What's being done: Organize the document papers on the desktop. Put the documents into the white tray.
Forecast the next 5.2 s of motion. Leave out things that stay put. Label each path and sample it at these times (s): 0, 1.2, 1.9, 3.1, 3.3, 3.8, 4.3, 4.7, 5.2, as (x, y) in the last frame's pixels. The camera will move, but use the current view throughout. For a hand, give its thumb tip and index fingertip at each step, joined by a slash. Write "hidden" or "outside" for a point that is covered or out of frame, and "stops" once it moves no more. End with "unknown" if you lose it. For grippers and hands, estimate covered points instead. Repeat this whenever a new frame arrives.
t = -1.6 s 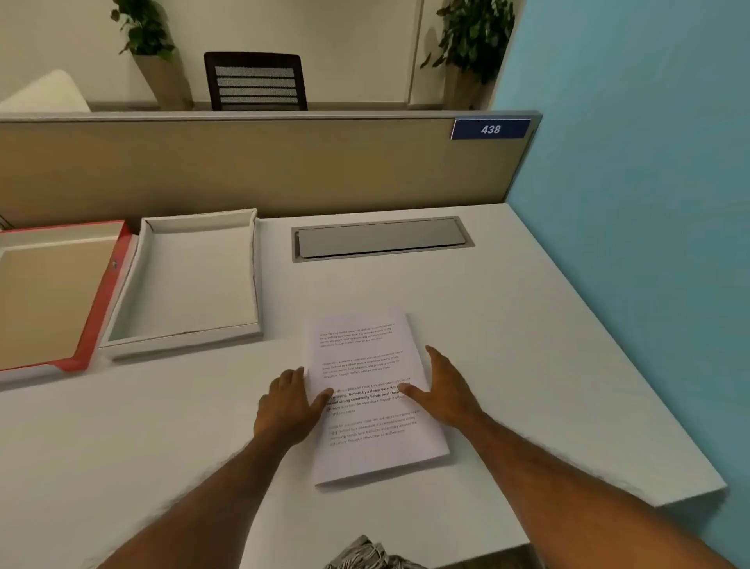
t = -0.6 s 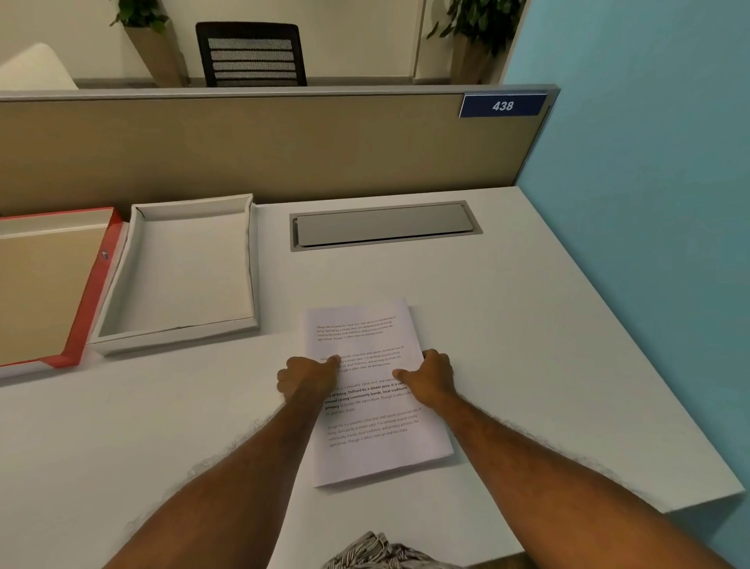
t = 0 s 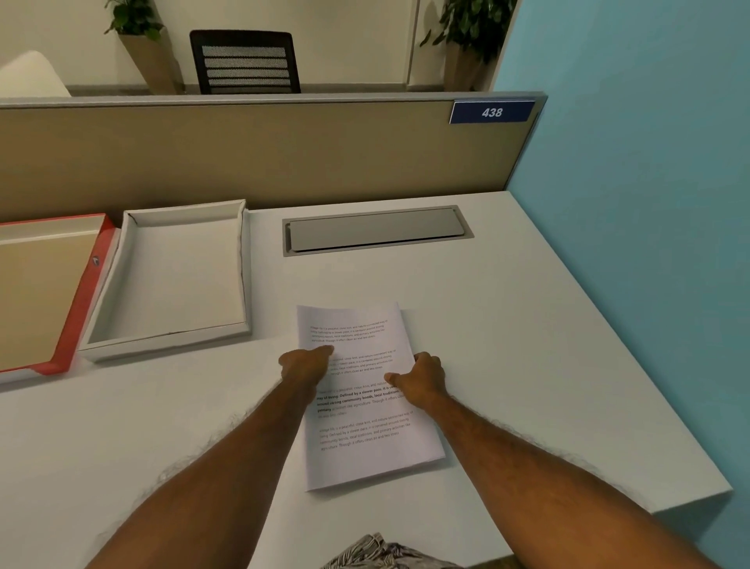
stack of printed papers: (362, 389) (366, 376) (362, 345) (364, 354) (363, 350) (363, 325) (357, 382) (336, 375) (241, 334)
left hand: (332, 348)/(309, 359) (323, 344)/(313, 339) (314, 336)/(298, 317) (318, 362)/(303, 340) (313, 369)/(304, 352) (306, 331)/(297, 335) (303, 382)/(299, 381) (263, 365)/(283, 362) (158, 330)/(186, 327)
right hand: (384, 375)/(413, 365) (398, 339)/(397, 339) (401, 323)/(411, 312) (405, 344)/(417, 323) (403, 351)/(415, 330) (406, 322)/(408, 312) (394, 369)/(395, 355) (376, 350)/(374, 346) (305, 299)/(288, 309)

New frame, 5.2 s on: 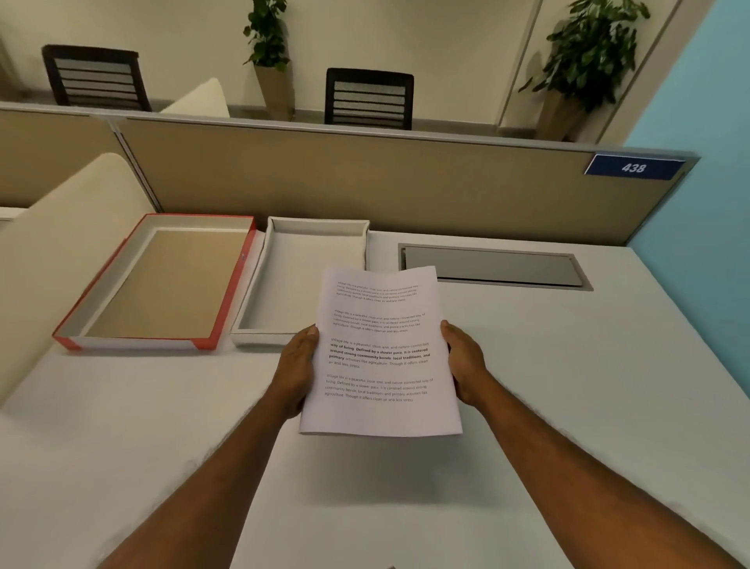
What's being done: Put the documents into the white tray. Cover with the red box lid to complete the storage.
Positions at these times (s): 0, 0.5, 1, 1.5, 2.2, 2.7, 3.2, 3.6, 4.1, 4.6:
stack of printed papers: (380, 347) (320, 300) (306, 270) (310, 274) stops
red box lid: (165, 279) (165, 279) (165, 279) (165, 279) (165, 279) (165, 279) (165, 279) (165, 279) (171, 278) (143, 252)
left hand: (315, 330)/(333, 332) (263, 284)/(281, 291) (261, 256)/(274, 267) (273, 269)/(272, 275) (297, 274)/(285, 263) (265, 321)/(246, 282) (182, 335)/(151, 304) (123, 322)/(46, 337) (123, 323)/(71, 333) (131, 298)/(104, 298)
right hand: (443, 326)/(425, 333) (375, 278)/(360, 283) (339, 246)/(332, 254) (331, 254)/(329, 262) (309, 282)/(327, 259) (293, 323)/(313, 285) (213, 342)/(230, 299) (184, 347)/(180, 318) (210, 333)/(196, 336) (172, 318)/(178, 307)

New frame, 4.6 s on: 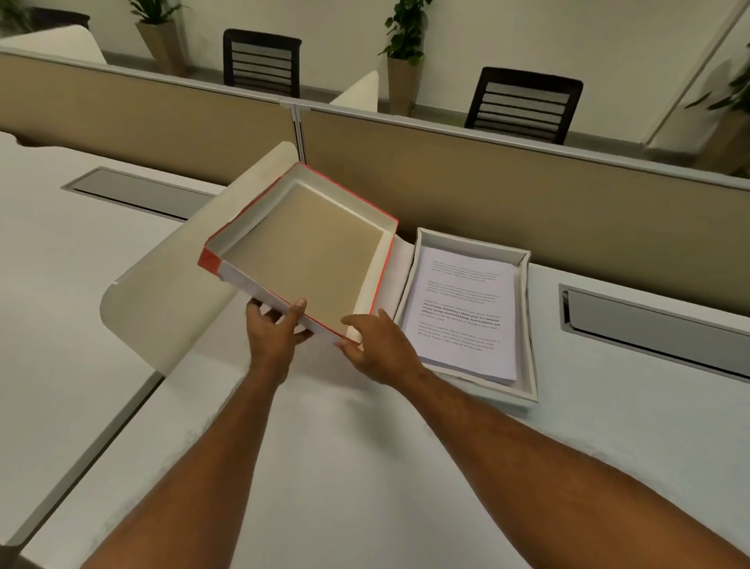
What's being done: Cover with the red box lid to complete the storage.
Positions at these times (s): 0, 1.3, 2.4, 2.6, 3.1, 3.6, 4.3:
red box lid: (305, 250) (439, 267) (465, 289) (465, 292) (466, 300) (463, 307) (462, 309)
left hand: (302, 304)/(275, 296) (364, 334)/(351, 337) (384, 327)/(385, 328) (385, 325)/(384, 325) (386, 334)/(385, 336) (384, 343)/(382, 346) (384, 346)/(377, 350)
right hand: (340, 336)/(342, 323) (490, 289)/(499, 283) (534, 345)/(535, 334) (534, 347)/(537, 338) (536, 360)/(542, 353) (532, 378)/(538, 368) (527, 386)/(527, 384)

